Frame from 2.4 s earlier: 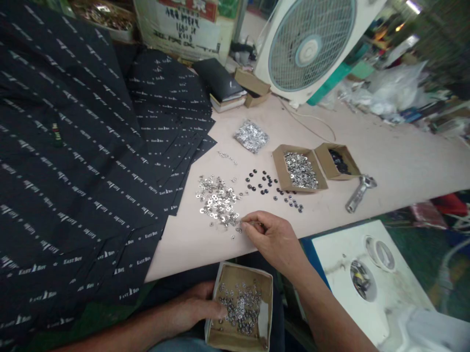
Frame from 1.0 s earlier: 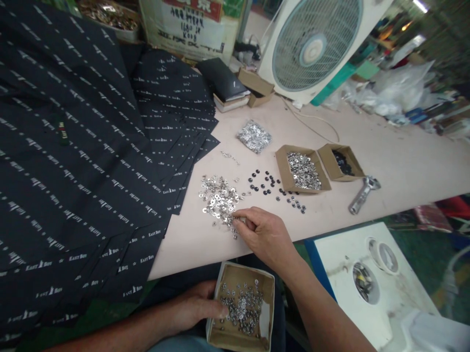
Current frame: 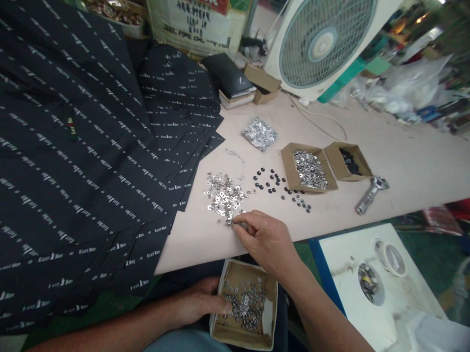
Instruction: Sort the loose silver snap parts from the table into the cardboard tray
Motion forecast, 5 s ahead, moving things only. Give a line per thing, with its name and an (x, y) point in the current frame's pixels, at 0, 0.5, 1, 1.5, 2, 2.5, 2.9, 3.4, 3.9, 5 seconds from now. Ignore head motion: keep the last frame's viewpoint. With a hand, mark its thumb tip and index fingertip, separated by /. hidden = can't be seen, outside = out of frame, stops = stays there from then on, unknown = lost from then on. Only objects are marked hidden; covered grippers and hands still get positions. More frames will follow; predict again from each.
right hand: (238, 225)/(232, 223) (241, 229)/(233, 224) (261, 217)/(260, 219) (236, 226)/(230, 226) (260, 219)/(261, 222) (232, 230)/(225, 221) (234, 227)/(229, 226) (233, 227)/(230, 223) (232, 225)/(229, 223) (319, 154)/(309, 151)

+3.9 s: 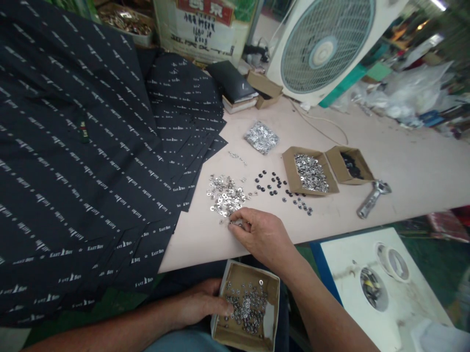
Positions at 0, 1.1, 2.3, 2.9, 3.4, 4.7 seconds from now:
right hand: (235, 226)/(231, 224) (320, 158)/(310, 155) (246, 214)/(239, 213) (235, 234)/(229, 232) stops

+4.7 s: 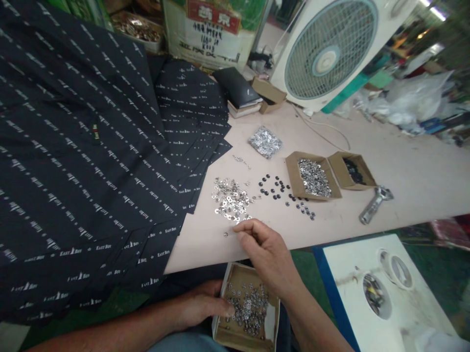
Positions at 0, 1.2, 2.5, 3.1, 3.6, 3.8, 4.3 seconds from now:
right hand: (239, 236)/(234, 234) (236, 223)/(231, 223) (259, 213)/(261, 215) (233, 220)/(229, 222) (269, 213)/(263, 221) (242, 226)/(240, 228) (281, 219)/(276, 220)

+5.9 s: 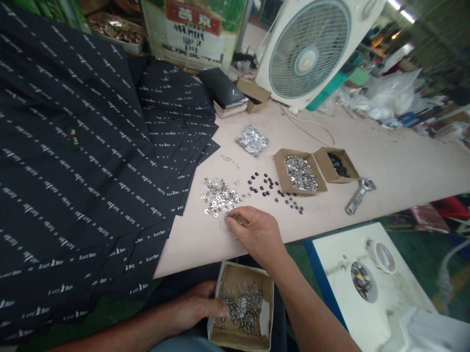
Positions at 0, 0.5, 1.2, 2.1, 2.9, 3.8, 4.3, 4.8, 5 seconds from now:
right hand: (230, 218)/(227, 218) (229, 217)/(226, 217) (232, 214)/(231, 216) (230, 211)/(225, 208) (235, 221)/(230, 216) (240, 220)/(238, 219) (236, 219)/(235, 221) (255, 208)/(253, 204) (238, 212)/(237, 214)

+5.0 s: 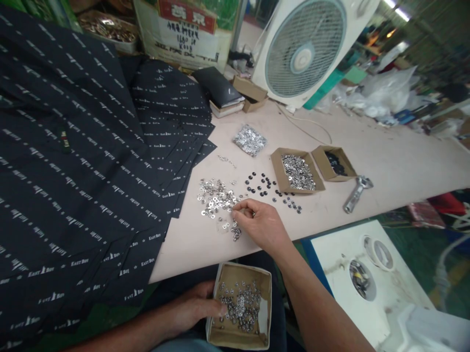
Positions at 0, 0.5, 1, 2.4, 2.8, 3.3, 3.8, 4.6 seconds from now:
right hand: (235, 213)/(234, 215) (243, 213)/(240, 216) (240, 232)/(235, 230) (244, 222)/(242, 221) (246, 232)/(240, 227) (239, 236)/(235, 232) (238, 232)/(233, 232) (312, 158)/(312, 158)

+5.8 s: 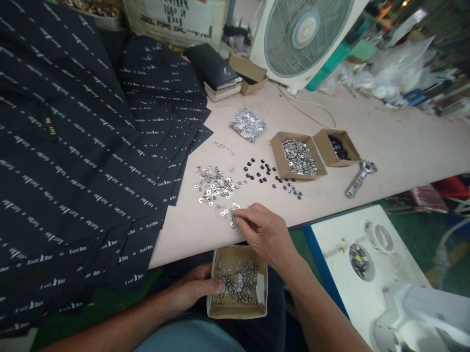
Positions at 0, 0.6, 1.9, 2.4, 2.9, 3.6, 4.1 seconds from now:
small bunch of silver snap parts: (231, 214) (231, 214) (231, 214) (231, 214) (232, 218) (227, 250) hidden
right hand: (240, 218)/(232, 216) (246, 215)/(240, 212) (246, 203)/(239, 200) (245, 189)/(233, 195) (234, 196)/(222, 203) (223, 231)/(217, 247) (234, 190)/(220, 201)

